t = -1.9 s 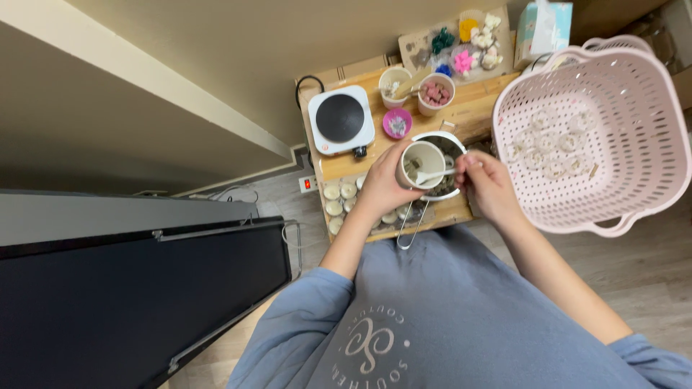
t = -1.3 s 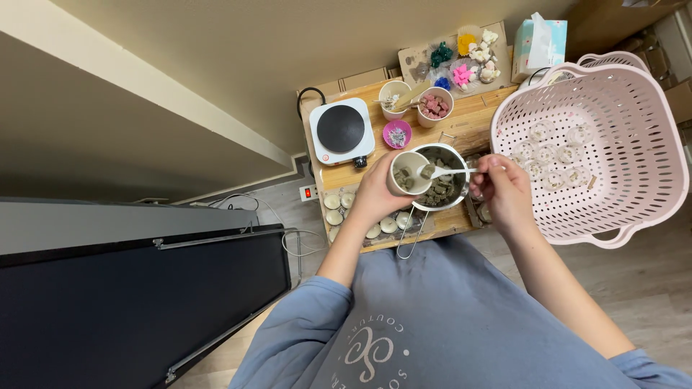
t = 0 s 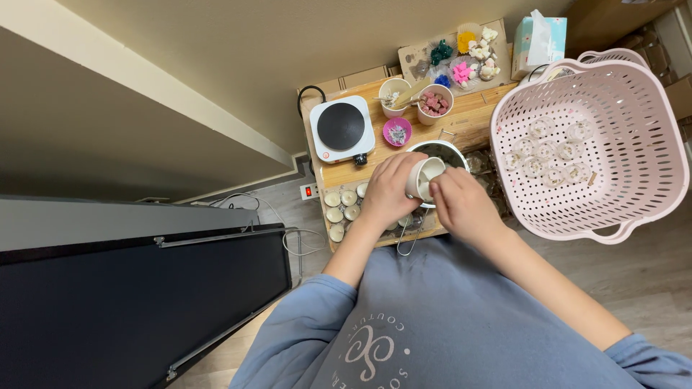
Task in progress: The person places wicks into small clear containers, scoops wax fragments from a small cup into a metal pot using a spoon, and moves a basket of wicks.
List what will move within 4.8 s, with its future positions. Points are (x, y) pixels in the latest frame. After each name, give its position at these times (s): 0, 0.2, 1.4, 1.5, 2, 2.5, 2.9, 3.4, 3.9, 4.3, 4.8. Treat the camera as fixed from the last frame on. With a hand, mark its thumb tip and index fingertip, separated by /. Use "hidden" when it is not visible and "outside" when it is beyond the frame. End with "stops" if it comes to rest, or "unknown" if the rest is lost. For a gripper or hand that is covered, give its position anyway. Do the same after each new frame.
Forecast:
white paper cup of gray wax fragments: (426, 178) (419, 176) (422, 173) (424, 174) (425, 173) (412, 168) (401, 167) (419, 171) (423, 178) stops
white plastic spoon: (428, 179) (429, 180) (433, 178) (433, 179) (432, 179) (446, 168) (464, 164) (433, 167) (433, 175) (435, 175) (441, 176)
left hand: (422, 193)/(424, 158) (419, 196)/(414, 156) (426, 191)/(413, 150) (426, 192)/(414, 150) (429, 191)/(416, 150) (420, 189)/(404, 147) (409, 187)/(392, 146) (424, 196)/(413, 149) (427, 204)/(422, 154) stops
right hand: (432, 186)/(437, 189) (449, 172)/(446, 179) (465, 169)/(457, 183) (461, 172)/(452, 185) (460, 176)/(450, 186) (489, 161)/(478, 174) (485, 180)/(482, 183) (444, 190)/(443, 185) (453, 170)/(450, 179) (465, 160)/(458, 177) (475, 159)/(469, 176)

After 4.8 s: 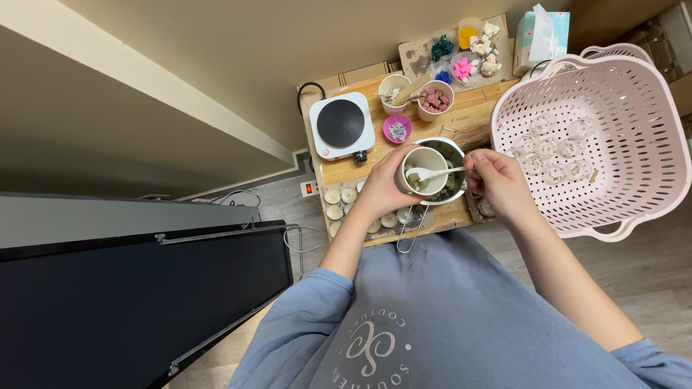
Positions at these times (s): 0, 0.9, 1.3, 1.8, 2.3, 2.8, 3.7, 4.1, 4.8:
white paper cup of gray wax fragments: (423, 171) (405, 165) (413, 166) (416, 165) (416, 162) (396, 157) (416, 168) (417, 168) (403, 161)
white plastic spoon: (440, 172) (465, 156) (441, 176) (426, 177) (441, 168) (460, 161) (424, 172) (427, 179) (453, 158)
left hand: (428, 199)/(419, 149) (411, 184)/(401, 142) (419, 184)/(413, 143) (421, 187)/(414, 142) (418, 189)/(410, 139) (406, 179)/(388, 136) (419, 190)/(412, 146) (421, 190)/(414, 146) (411, 183)/(397, 138)
right hand: (474, 155)/(468, 172) (487, 171)/(483, 172) (458, 186)/(453, 186) (456, 176)/(449, 185) (478, 160)/(467, 173) (486, 173)/(480, 174) (447, 181)/(440, 179) (453, 177)/(445, 181) (493, 156)/(478, 164)

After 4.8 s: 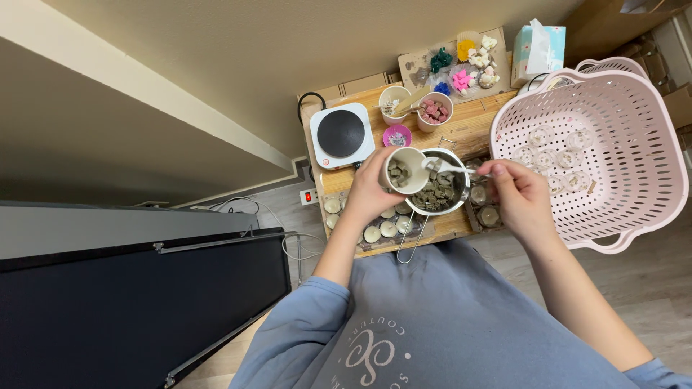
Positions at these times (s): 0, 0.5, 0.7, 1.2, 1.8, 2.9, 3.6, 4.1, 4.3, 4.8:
white paper cup of gray wax fragments: (405, 171) (399, 165) (404, 167) (416, 177) (420, 175) (399, 164) (418, 172) stops
white plastic spoon: (455, 169) (458, 163) (460, 163) (430, 177) (425, 191) (464, 171) (432, 166) (429, 177) (430, 181) (432, 188)
left hand: (413, 193)/(400, 149) (410, 189)/(392, 145) (412, 190)/(398, 146) (419, 198)/(413, 153) (421, 198)/(417, 153) (406, 186)/(390, 143) (418, 196)/(412, 149) stops
right hand: (495, 168)/(479, 175) (478, 188)/(474, 181) (488, 180)/(483, 169) (456, 194)/(452, 182) (447, 196)/(446, 191) (487, 184)/(488, 180) (456, 187)/(456, 178) (448, 190)/(446, 184) (452, 187)/(449, 184) (458, 188)/(455, 186)

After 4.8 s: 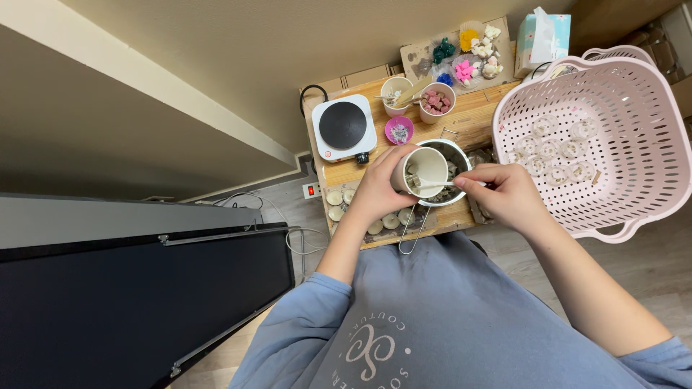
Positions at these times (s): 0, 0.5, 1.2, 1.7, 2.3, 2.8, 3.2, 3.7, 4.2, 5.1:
white paper cup of gray wax fragments: (422, 172) (425, 170) (403, 168) (404, 170) (418, 176) (420, 177) (423, 174) (426, 168) (425, 170) (403, 180)
white plastic spoon: (434, 185) (439, 179) (463, 168) (472, 158) (429, 167) (431, 174) (431, 183) (438, 176) (439, 174) (455, 158)
left hand: (423, 198)/(417, 149) (426, 198)/(417, 148) (411, 189)/(396, 148) (412, 189)/(397, 147) (420, 195)/(416, 152) (423, 195)/(419, 153) (428, 193)/(417, 152) (436, 189)/(412, 151) (440, 190)/(409, 153) (414, 191)/(391, 160)
right hand: (460, 184)/(458, 183) (465, 181)/(456, 184) (490, 178)/(489, 174) (499, 172)/(500, 168) (445, 183)/(444, 174) (447, 187)/(447, 180) (453, 182)/(455, 182) (462, 171)/(456, 175) (465, 168)/(458, 172) (481, 167)/(482, 162)

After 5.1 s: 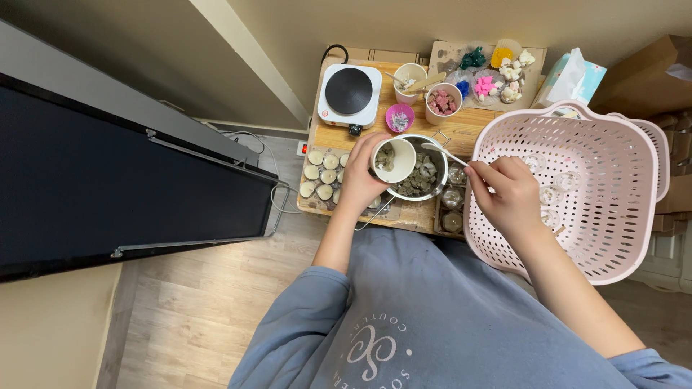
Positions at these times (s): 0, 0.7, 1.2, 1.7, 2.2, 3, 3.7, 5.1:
white paper cup of gray wax fragments: (394, 160) (408, 166) (407, 161) (390, 158) (397, 158) (415, 166) (412, 158) (402, 163)
white plastic spoon: (448, 155) (414, 174) (416, 175) (439, 159) (433, 155) (420, 175) (421, 168) (415, 159)
left hand: (400, 175)/(388, 136) (412, 182)/(404, 143) (410, 182)/(401, 139) (393, 177)/(380, 137) (403, 177)/(389, 136) (417, 184)/(410, 142) (414, 180)/(402, 136) (407, 182)/(396, 141)
right hand: (468, 171)/(471, 167) (432, 186)/(433, 183) (437, 180)/(434, 181) (464, 172)/(463, 168) (458, 170)/(459, 165) (435, 178)/(436, 175) (446, 174)/(440, 176) (439, 172)/(442, 169)

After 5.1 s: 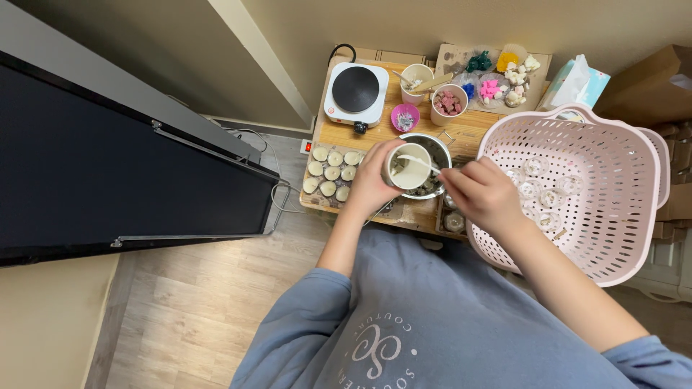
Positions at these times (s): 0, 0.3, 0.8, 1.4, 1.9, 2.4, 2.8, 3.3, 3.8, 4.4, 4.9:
white paper cup of gray wax fragments: (408, 166) (415, 172) (417, 170) (414, 161) (392, 159) (388, 160) (396, 160) (405, 168) (411, 167) (403, 161) (384, 159)
white plastic spoon: (421, 162) (423, 165) (421, 179) (421, 174) (439, 164) (439, 162) (440, 148) (411, 167) (408, 178) (415, 172) (447, 159)
left hand: (411, 185)/(402, 144) (417, 189)/(412, 147) (420, 185)/(413, 145) (415, 182)/(406, 139) (395, 177)/(383, 139) (392, 177)/(381, 139) (402, 177)/(389, 139) (407, 181)/(400, 144) (412, 182)/(403, 143) (410, 178)/(393, 137) (394, 169)/(377, 137)
right hand: (445, 176)/(447, 173) (435, 179)/(437, 174) (440, 183)/(442, 181) (445, 179)/(441, 181) (463, 172)/(458, 172) (456, 177)/(460, 173) (461, 167)/(464, 165) (423, 176)/(429, 178) (427, 180)/(428, 178) (441, 177)/(435, 178) (469, 170)/(468, 169)

